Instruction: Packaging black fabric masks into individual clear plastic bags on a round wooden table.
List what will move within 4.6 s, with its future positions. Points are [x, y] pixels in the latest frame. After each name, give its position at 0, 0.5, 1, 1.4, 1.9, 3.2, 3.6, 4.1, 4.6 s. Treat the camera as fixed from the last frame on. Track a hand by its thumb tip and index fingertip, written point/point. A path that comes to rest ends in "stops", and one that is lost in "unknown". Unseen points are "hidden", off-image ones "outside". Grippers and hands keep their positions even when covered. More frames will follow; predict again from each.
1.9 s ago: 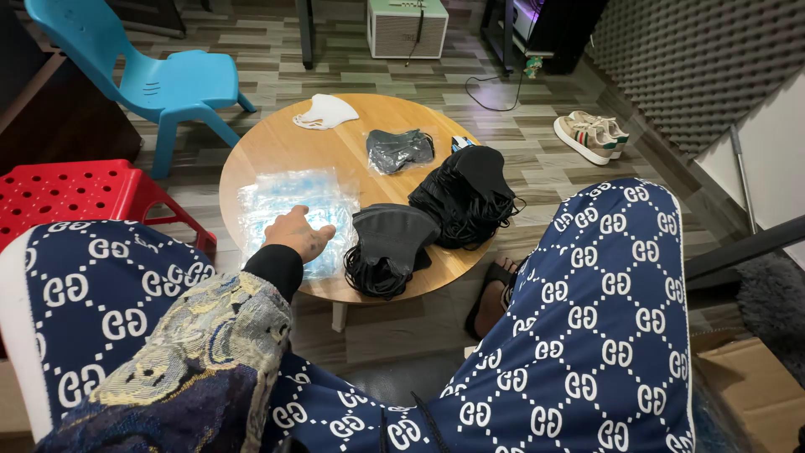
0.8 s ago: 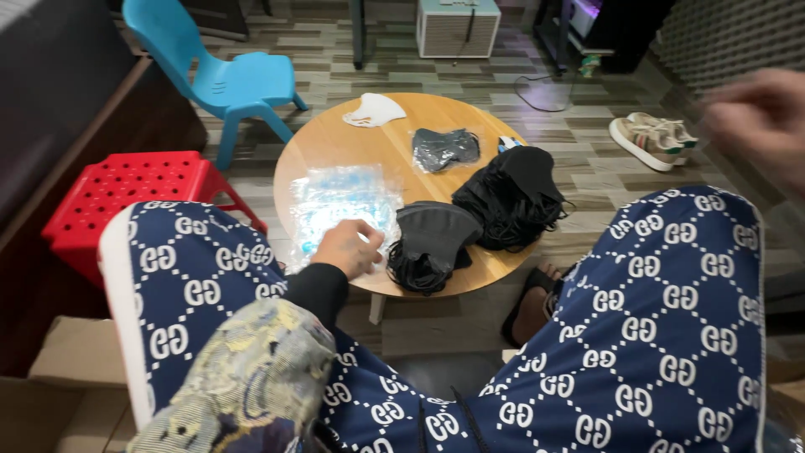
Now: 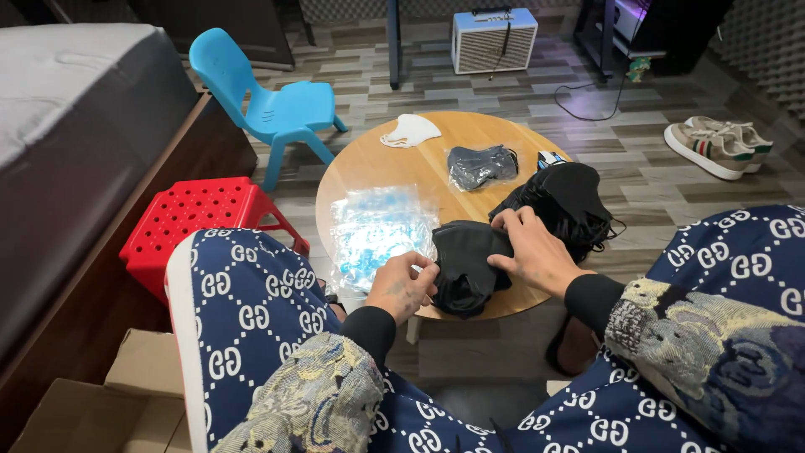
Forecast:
bunch of black fabric masks: [469, 253] [486, 230] [451, 253] [441, 256] [444, 256] [457, 261] [467, 266] [478, 263] [469, 264]
black fabric mask: hidden hidden hidden [496, 240] [493, 239] [466, 255] hidden hidden hidden
left hand: [434, 269]/[435, 274] [451, 238]/[426, 234] [442, 232]/[430, 244] [433, 242]/[419, 249] [435, 240]/[422, 250] [434, 203]/[439, 235] [460, 231]/[455, 245] [440, 226]/[445, 228] [477, 248]/[471, 261]
right hand: [490, 262]/[498, 229] [513, 213]/[508, 211] [503, 231]/[497, 226] [498, 263]/[505, 226] [504, 256]/[506, 227] [496, 243]/[489, 249] [490, 234]/[482, 241] [489, 230]/[485, 249] [486, 228]/[483, 244]

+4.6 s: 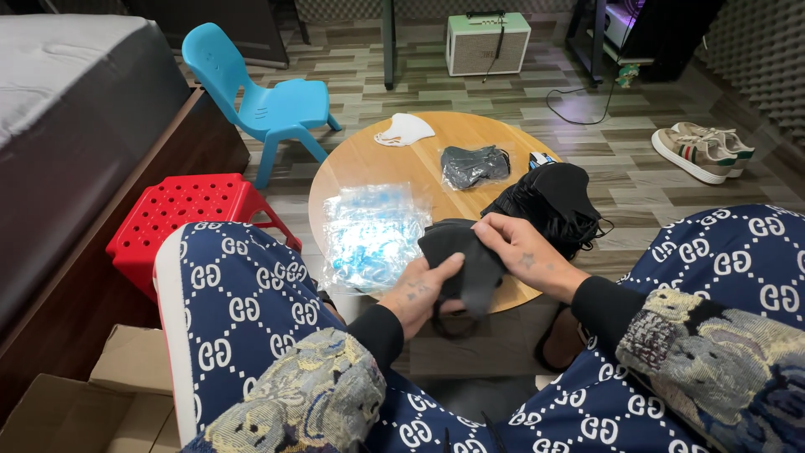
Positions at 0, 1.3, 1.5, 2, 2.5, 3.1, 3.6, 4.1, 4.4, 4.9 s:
bunch of black fabric masks: [462, 262] [437, 256] [436, 252] [450, 257] [456, 259] [476, 265] [471, 264] [449, 263] [444, 261] [440, 261]
black fabric mask: hidden [486, 237] [518, 226] [456, 253] hidden hidden hidden hidden hidden hidden
left hand: [469, 246]/[464, 260] [429, 242]/[416, 252] [421, 238]/[412, 250] [443, 248]/[442, 253] [438, 195]/[448, 240] [455, 220]/[442, 226] [436, 226]/[446, 227] [433, 248]/[426, 262] [433, 252]/[422, 260] [429, 247]/[420, 260]
right hand: [478, 226]/[475, 243] [520, 230]/[521, 220] [551, 212]/[551, 205] [489, 243]/[489, 239] [490, 242]/[484, 246] [487, 238]/[478, 244] [480, 237]/[478, 252] [482, 248]/[482, 244] [490, 263]/[500, 230] [513, 228]/[514, 222]

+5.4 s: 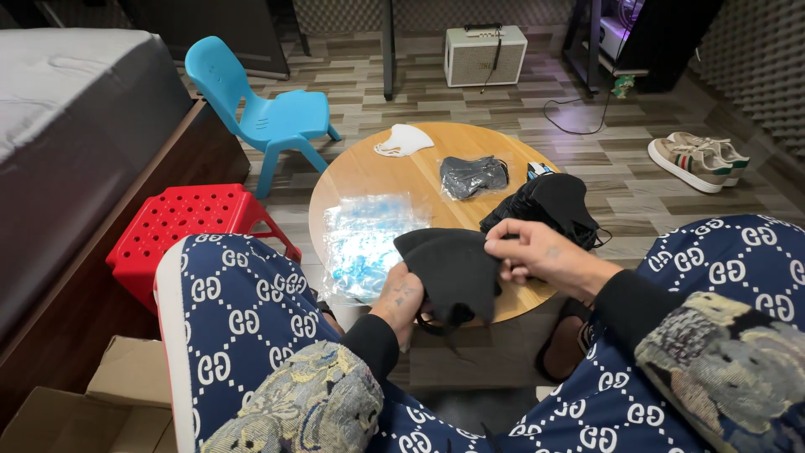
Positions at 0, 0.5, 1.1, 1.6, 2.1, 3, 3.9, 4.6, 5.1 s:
bunch of black fabric masks: [436, 264] [450, 267] [458, 270] [466, 267] [464, 270] [442, 267] [422, 258] [442, 264] [448, 264]
black fabric mask: hidden hidden hidden hidden hidden [486, 251] [495, 233] [450, 262] hidden
left hand: [439, 251]/[437, 259] [441, 236]/[447, 257] [460, 235]/[449, 258] [430, 229]/[435, 219] [457, 235]/[458, 242] [429, 257]/[420, 264] [413, 250]/[406, 260] [450, 243]/[446, 250] [437, 233]/[442, 253]
right hand: [490, 246]/[486, 245] [485, 248]/[479, 254] [479, 243]/[477, 254] [483, 240]/[479, 254] [478, 242]/[477, 258] [487, 267]/[499, 243] [530, 219]/[525, 213] [481, 247]/[479, 237] [480, 246]/[475, 256]

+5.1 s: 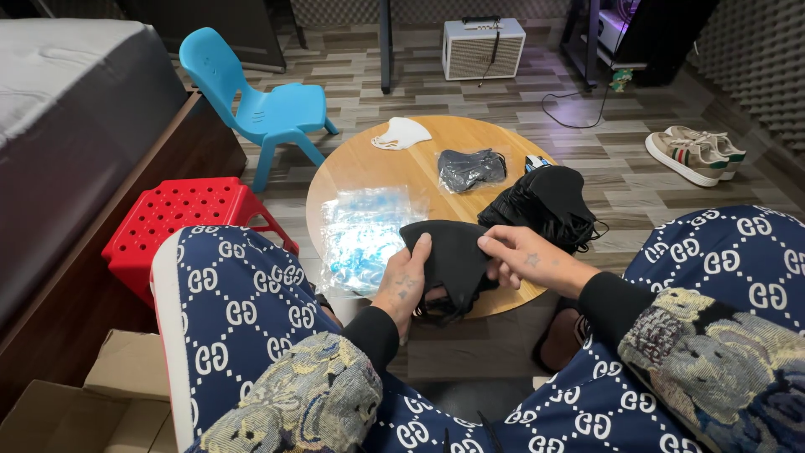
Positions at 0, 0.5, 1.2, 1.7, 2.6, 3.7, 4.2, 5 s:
bunch of black fabric masks: [448, 258] [464, 260] [462, 264] [437, 260] [421, 253] [455, 264] [464, 265] [465, 260]
black fabric mask: hidden hidden hidden hidden [506, 235] [458, 259] hidden hidden
left hand: [438, 226]/[442, 247] [430, 220]/[429, 218] [467, 240]/[464, 256] [424, 250]/[417, 262] [403, 238]/[397, 252] [431, 207]/[448, 244] [443, 228]/[446, 240] [440, 215]/[449, 224]
right hand: [480, 240]/[475, 250] [483, 233]/[476, 246] [475, 233]/[478, 257] [479, 261]/[477, 257] [533, 215]/[526, 208] [479, 241]/[480, 239] [479, 238]/[472, 245] [477, 232]/[472, 247]

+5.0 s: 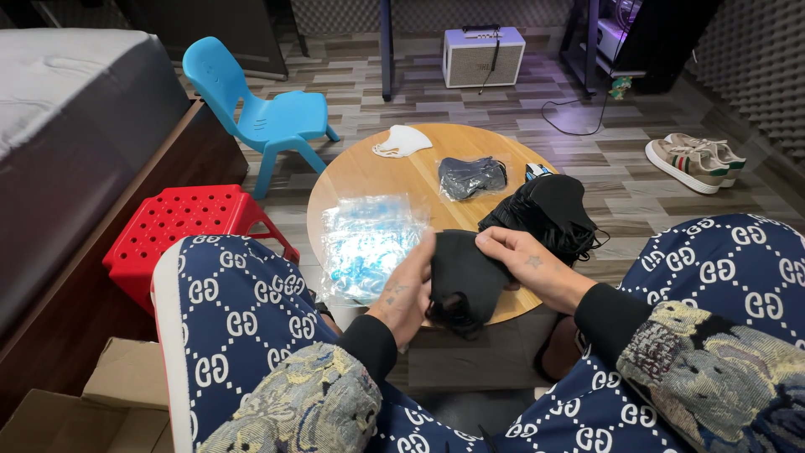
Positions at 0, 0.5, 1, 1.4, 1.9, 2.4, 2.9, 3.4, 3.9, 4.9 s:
bunch of black fabric masks: [465, 271] [441, 269] [435, 269] [435, 269] [429, 267] [423, 258] [445, 269] [457, 273] [463, 273] [439, 269]
black fabric mask: hidden hidden hidden [483, 249] [479, 242] [458, 271] [453, 268] hidden hidden hidden
left hand: [441, 226]/[449, 233] [426, 258]/[420, 272] [417, 260]/[408, 271] [414, 262]/[405, 271] [415, 258]/[404, 267] [429, 246]/[422, 258] [443, 240]/[441, 254] [449, 241]/[443, 253] [424, 231]/[436, 231] [423, 259]/[415, 268]
right hand: [478, 242]/[473, 257] [483, 250]/[481, 249] [482, 280]/[483, 269] [496, 267]/[505, 243] [511, 232]/[508, 223] [489, 245]/[477, 238] [479, 249]/[486, 251] [478, 242]/[474, 242] [478, 241]/[472, 259] [487, 269]/[495, 250]

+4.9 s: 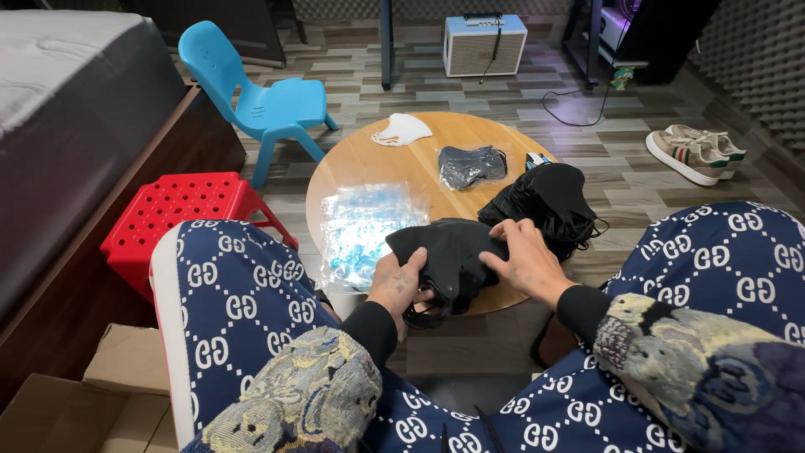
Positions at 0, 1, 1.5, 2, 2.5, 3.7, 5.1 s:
bunch of black fabric masks: [439, 257] [427, 248] [449, 259] [458, 260] [465, 261] [442, 257] [433, 252]
black fabric mask: [482, 238] [515, 220] [456, 255] hidden hidden hidden hidden
left hand: [423, 247]/[415, 256] [418, 234]/[407, 243] [456, 239]/[451, 247] [435, 202]/[446, 237] [448, 224]/[445, 230] [430, 246]/[422, 258] [425, 246]/[414, 255]
right hand: [487, 258]/[495, 238] [539, 200]/[532, 196] [484, 239]/[487, 235] [481, 237]/[487, 232] [481, 229]/[476, 241] [483, 236]/[481, 242] [517, 217]/[514, 211]

